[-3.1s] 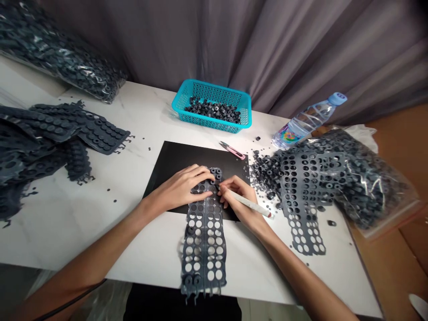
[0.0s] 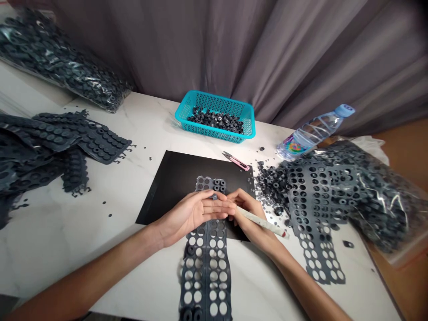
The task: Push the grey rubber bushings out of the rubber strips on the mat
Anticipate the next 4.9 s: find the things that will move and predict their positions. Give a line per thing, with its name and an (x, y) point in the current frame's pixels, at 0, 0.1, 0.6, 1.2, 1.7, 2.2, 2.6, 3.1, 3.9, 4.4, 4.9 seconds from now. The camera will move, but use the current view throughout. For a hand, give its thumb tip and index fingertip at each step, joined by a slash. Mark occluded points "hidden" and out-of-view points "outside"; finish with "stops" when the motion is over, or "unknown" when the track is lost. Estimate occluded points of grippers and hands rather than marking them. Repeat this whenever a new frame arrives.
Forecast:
left hand: (214, 189)/(227, 201) (213, 190)/(228, 203) (213, 193)/(223, 201) (217, 193)/(227, 203) (209, 185)/(223, 197) (212, 189)/(221, 199) (217, 191)/(219, 196) (228, 121)/(222, 120) (210, 117)/(209, 116) (212, 121)/(217, 117) (224, 202)/(230, 188)
right hand: (227, 202)/(228, 206) (227, 202)/(229, 207) (226, 202)/(228, 208) (226, 202)/(227, 209) (226, 204)/(226, 208) (226, 203)/(226, 210) (227, 202)/(226, 210) (228, 202)/(226, 208) (228, 204)/(226, 209) (229, 201)/(229, 206) (234, 197)/(236, 201)

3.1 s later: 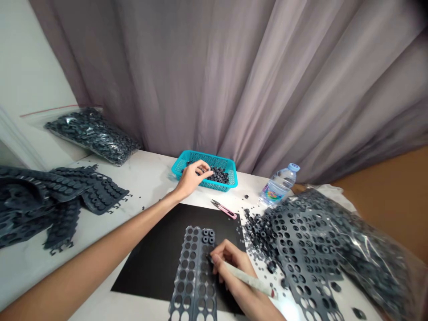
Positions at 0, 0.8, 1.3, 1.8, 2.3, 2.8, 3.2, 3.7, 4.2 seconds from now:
white pen-shaped tool: (244, 276) (243, 277) (245, 272) (252, 268) (251, 267) (251, 267) (250, 269) (253, 263) (251, 265)
grey rubber strip with empty holes: (196, 285) (196, 285) (196, 285) (194, 309) (193, 320) (194, 319) (195, 315) (196, 315) (195, 319)
left hand: (214, 174)/(210, 173) (201, 170)/(200, 169) (202, 173)/(205, 171) (214, 255)/(218, 238) (214, 259)/(215, 243) (214, 257)/(216, 243) (211, 245)/(216, 248) (212, 246)/(218, 242) (212, 246)/(218, 244)
right hand: (216, 253)/(215, 263) (215, 255)/(215, 263) (217, 251)/(218, 260) (222, 246)/(225, 252) (223, 249)/(224, 254) (222, 248)/(224, 255) (221, 250)/(224, 256) (225, 243)/(227, 249) (222, 246)/(224, 252)

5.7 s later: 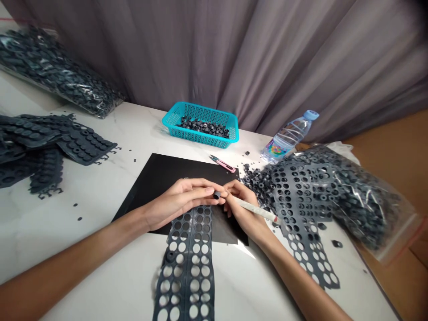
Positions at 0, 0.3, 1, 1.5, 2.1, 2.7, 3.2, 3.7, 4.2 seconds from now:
white pen-shaped tool: (251, 207) (249, 207) (249, 208) (250, 207) (251, 207) (250, 207) (251, 205) (249, 207) (245, 216)
small grey rubber bushing: (217, 194) (216, 197) (212, 198) (212, 199) (216, 201) (215, 204) (199, 137) hidden hidden
left hand: (215, 190)/(226, 191) (216, 193)/(226, 192) (214, 190)/(219, 200) (211, 185)/(222, 198) (220, 207)/(221, 201) (223, 211)/(220, 206) (206, 141)/(205, 139) (204, 153)/(210, 145) (205, 210)/(206, 193)
right hand: (222, 191)/(224, 195) (222, 192)/(223, 196) (222, 191)/(222, 196) (222, 188)/(224, 195) (223, 189)/(224, 195) (223, 188)/(224, 194) (225, 186)/(225, 192) (223, 190)/(223, 195) (215, 197)/(217, 201)

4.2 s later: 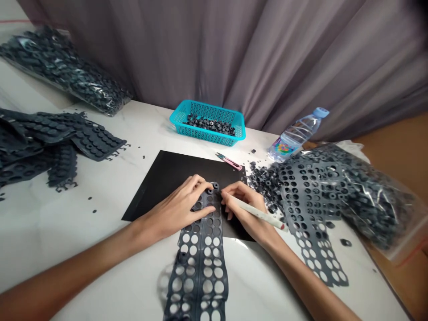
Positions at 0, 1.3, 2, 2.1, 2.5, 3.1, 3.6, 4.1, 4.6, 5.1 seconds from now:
grey rubber strip with empty holes: (201, 249) (200, 248) (202, 243) stops
small grey rubber bushing: hidden hidden (202, 172) (207, 185) (215, 195) (215, 192) (214, 193) (210, 161) hidden hidden
left hand: (213, 206)/(214, 189) (211, 198)/(217, 196) (205, 169)/(204, 171) (208, 178)/(209, 180) (215, 189)/(223, 189) (218, 197)/(225, 190) (213, 191)/(220, 192) (212, 154)/(212, 156) (212, 149)/(216, 149) (220, 194)/(225, 186)
right hand: (224, 193)/(225, 196) (221, 199)/(222, 203) (224, 192)/(224, 196) (228, 187)/(228, 192) (227, 187)/(228, 193) (226, 189)/(227, 196) (225, 189)/(226, 196) (225, 190)/(226, 196) (231, 187)/(230, 194) (229, 189)/(230, 193)

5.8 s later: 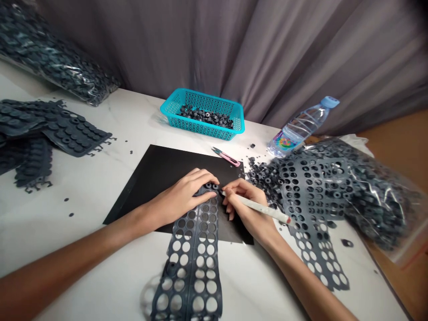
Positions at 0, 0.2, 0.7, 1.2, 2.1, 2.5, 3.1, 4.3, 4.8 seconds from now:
small grey rubber bushing: (209, 185) (209, 185) (209, 185) (213, 190) (223, 200) (222, 201) hidden hidden hidden
small grey rubber bushing: (215, 187) (215, 187) (215, 187) (215, 187) (215, 187) (215, 187) (215, 187) (215, 187) (202, 151)
left hand: (215, 193)/(220, 187) (216, 193)/(220, 187) (215, 192)/(220, 187) (217, 183)/(221, 187) (224, 195)/(235, 199) (223, 197)/(235, 198) (209, 104)/(218, 103) (208, 193)/(215, 181) (204, 153)/(206, 156)

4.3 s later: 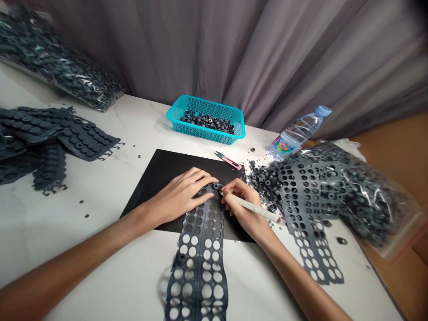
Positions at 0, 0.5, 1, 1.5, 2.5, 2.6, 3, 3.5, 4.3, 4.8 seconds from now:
white pen-shaped tool: (251, 207) (253, 208) (248, 235) (257, 278) (260, 201) (246, 207) (234, 186) (227, 187) (226, 187) (231, 184)
grey rubber strip with empty holes: (201, 247) (202, 244) (202, 244) (205, 245) (301, 193) stops
small grey rubber bushing: (217, 186) (209, 156) (213, 192) (214, 190) (197, 154) (193, 131) hidden hidden hidden hidden
left hand: (213, 194)/(220, 183) (212, 158)/(213, 161) (214, 183)/(221, 188) (212, 182)/(220, 186) (197, 144)/(204, 147) (196, 122)/(200, 125) (192, 113)/(191, 108) (163, 142)/(162, 137) (0, 50)/outside unknown
right hand: (224, 192)/(226, 195) (226, 189)/(227, 194) (233, 206)/(228, 213) (225, 269)/(227, 267) (266, 181)/(268, 186) (250, 186)/(252, 194) (233, 187)/(237, 182) (233, 187)/(234, 184) (233, 188)/(234, 186) (227, 189)/(236, 182)

